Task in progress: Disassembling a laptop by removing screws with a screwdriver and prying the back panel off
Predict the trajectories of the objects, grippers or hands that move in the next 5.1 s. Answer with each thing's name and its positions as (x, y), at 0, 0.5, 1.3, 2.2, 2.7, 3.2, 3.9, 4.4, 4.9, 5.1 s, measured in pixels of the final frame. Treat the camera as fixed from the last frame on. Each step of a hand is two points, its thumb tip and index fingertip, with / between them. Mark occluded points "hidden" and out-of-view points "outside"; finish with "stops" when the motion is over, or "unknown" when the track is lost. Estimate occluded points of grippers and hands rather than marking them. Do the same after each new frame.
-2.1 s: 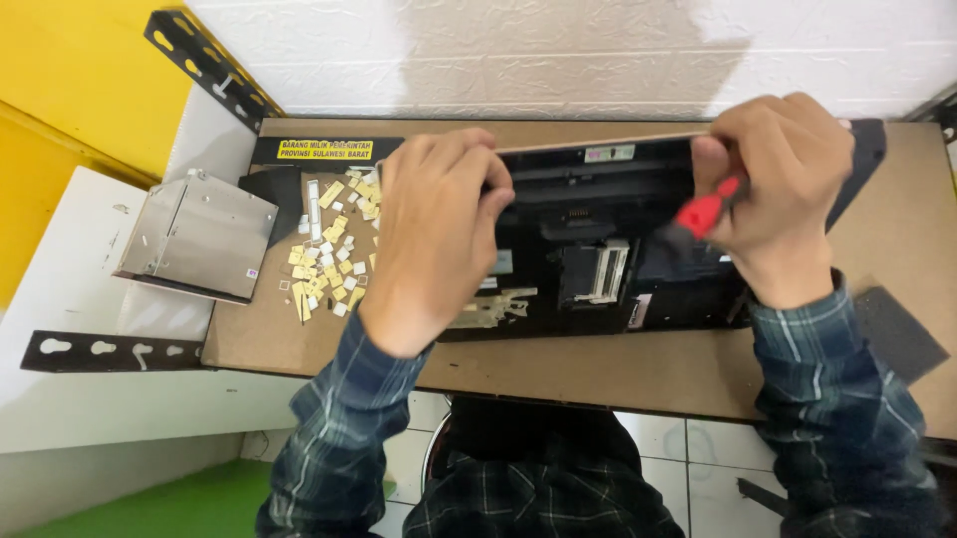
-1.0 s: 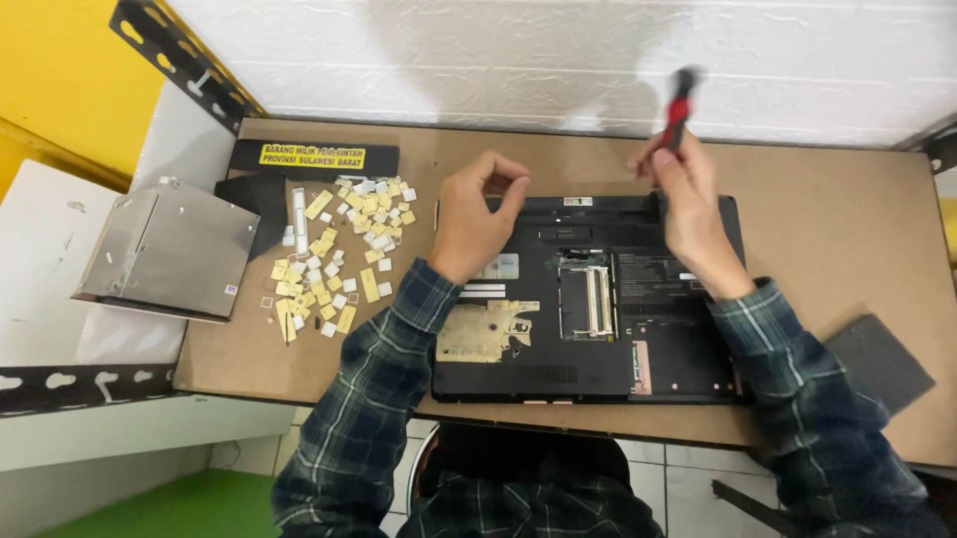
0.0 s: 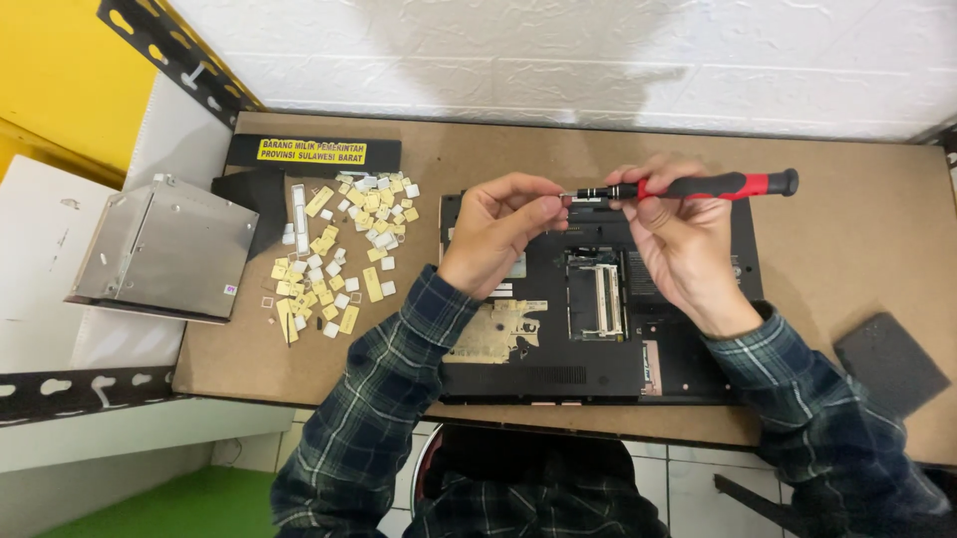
black laptop: (598, 299) (598, 299) (598, 299) (598, 299) (598, 299) (598, 299) (592, 300) (592, 298) (621, 289) (626, 296)
red and black screwdriver: (691, 187) (692, 189) (694, 191) (699, 188) (699, 187) (676, 180) (498, 142) (437, 162) (430, 239) (457, 258)
left hand: (557, 203)/(560, 185) (552, 201)/(555, 185) (559, 201)/(546, 159) (568, 205)/(543, 162) (565, 207)/(552, 164) (586, 225)/(562, 142) (530, 152)/(516, 126) (452, 164)/(444, 138) (440, 243)/(430, 222) (472, 261)/(457, 237)
right hand: (646, 198)/(653, 187) (641, 200)/(653, 190) (641, 197)/(652, 191) (644, 196)/(655, 191) (644, 198)/(650, 189) (617, 200)/(619, 188) (564, 187)/(580, 162) (549, 201)/(581, 196) (618, 169)/(634, 174) (642, 166)/(647, 178)

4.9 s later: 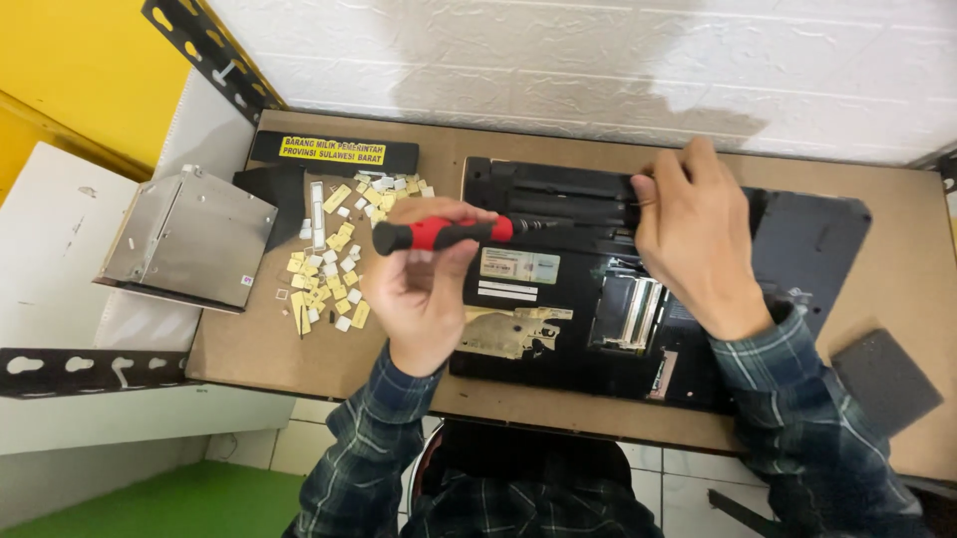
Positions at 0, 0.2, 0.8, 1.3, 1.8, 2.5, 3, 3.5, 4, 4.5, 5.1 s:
red and black screwdriver: (464, 232) (490, 250) (520, 239) (523, 233) (525, 234) (545, 206) (549, 173) (566, 167) (573, 171) (578, 162) (583, 169)
left hand: (473, 236)/(464, 216) (505, 253)/(491, 231) (537, 244)/(523, 218) (540, 237)/(529, 211) (544, 236)/(533, 212) (565, 214)/(555, 191) (560, 177)/(560, 164) (574, 175)/(568, 167) (598, 186)/(587, 153) (592, 181)/(593, 142) (593, 181)/(605, 131)
right hand: (636, 177)/(650, 183) (660, 174)/(663, 186) (666, 176)/(668, 191) (663, 177)/(665, 191) (665, 176)/(666, 191) (650, 167)/(658, 186) (610, 178)/(626, 200) (579, 194)/(580, 179) (547, 205)/(553, 184) (550, 193)/(554, 188) (554, 201)/(558, 192)

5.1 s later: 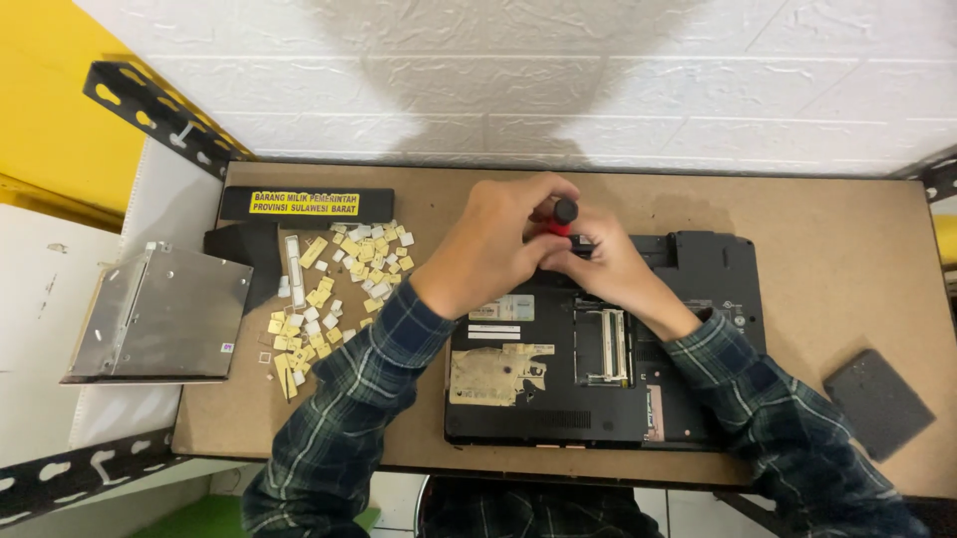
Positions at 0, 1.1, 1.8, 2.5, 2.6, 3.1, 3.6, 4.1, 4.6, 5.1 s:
left hand: (569, 244)/(578, 195) (583, 239)/(574, 188) (572, 241)/(579, 210) (588, 241)/(581, 201) (582, 236)/(579, 201) (584, 244)/(589, 210) (571, 238)/(583, 199) (572, 249)/(588, 196) (561, 240)/(574, 214) (567, 242)/(586, 203)

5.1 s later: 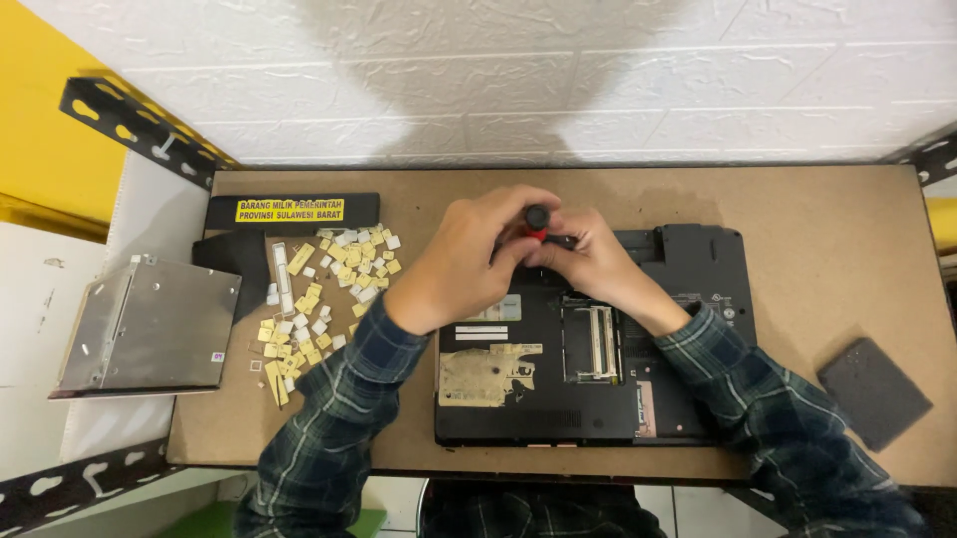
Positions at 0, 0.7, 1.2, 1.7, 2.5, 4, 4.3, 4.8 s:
red and black screwdriver: (535, 235) (523, 232) (505, 268) (423, 312) (342, 303) (661, 183) (642, 199) (631, 222)
left hand: (542, 243)/(559, 202) (545, 244)/(541, 225) (508, 278)/(521, 247) (432, 320)/(422, 294) (353, 309)/(339, 282) (309, 285)/(319, 278) (303, 275)/(302, 278) (425, 314)/(428, 306)
right hand: (516, 262)/(514, 255) (519, 270)/(521, 226) (538, 230)/(571, 231) (543, 237)/(573, 236) (542, 249)/(568, 236) (657, 212)/(676, 208) (659, 208)/(673, 223) (622, 245)/(663, 238)

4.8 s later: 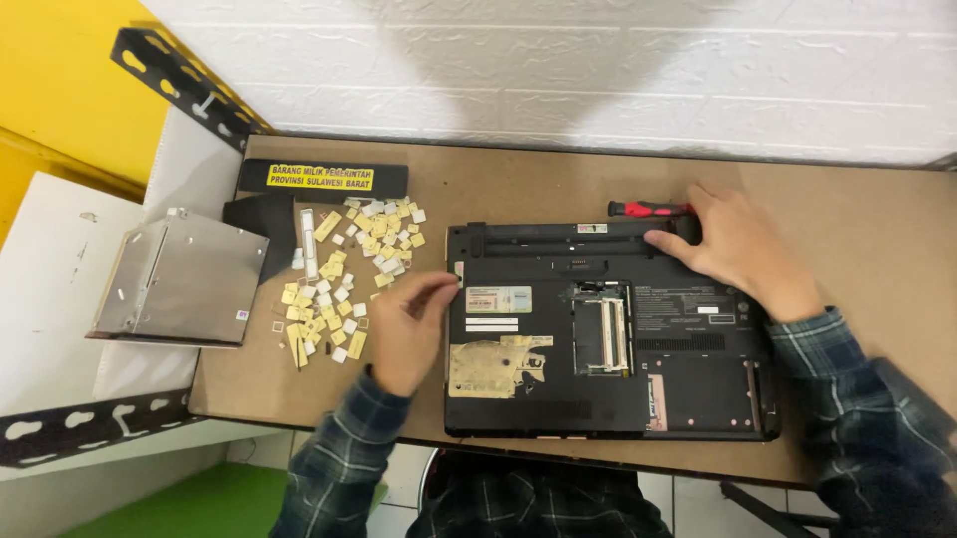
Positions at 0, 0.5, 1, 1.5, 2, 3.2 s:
black laptop: (607, 329) (612, 334) (624, 338) (642, 343) (633, 338) (633, 342)
red and black screwdriver: (661, 211) (672, 229) (701, 257) (899, 198) (820, 182) (825, 174)
left hand: (448, 287)/(452, 279) (465, 264)/(470, 266) (481, 208)/(484, 211) (454, 207)/(456, 210) (479, 200)/(481, 205) (585, 210)/(592, 197)
right hand: (650, 233)/(692, 229) (681, 236)/(700, 219) (720, 259)/(728, 212) (828, 182)/(785, 204) (777, 183)/(754, 194) (765, 185)/(746, 184)

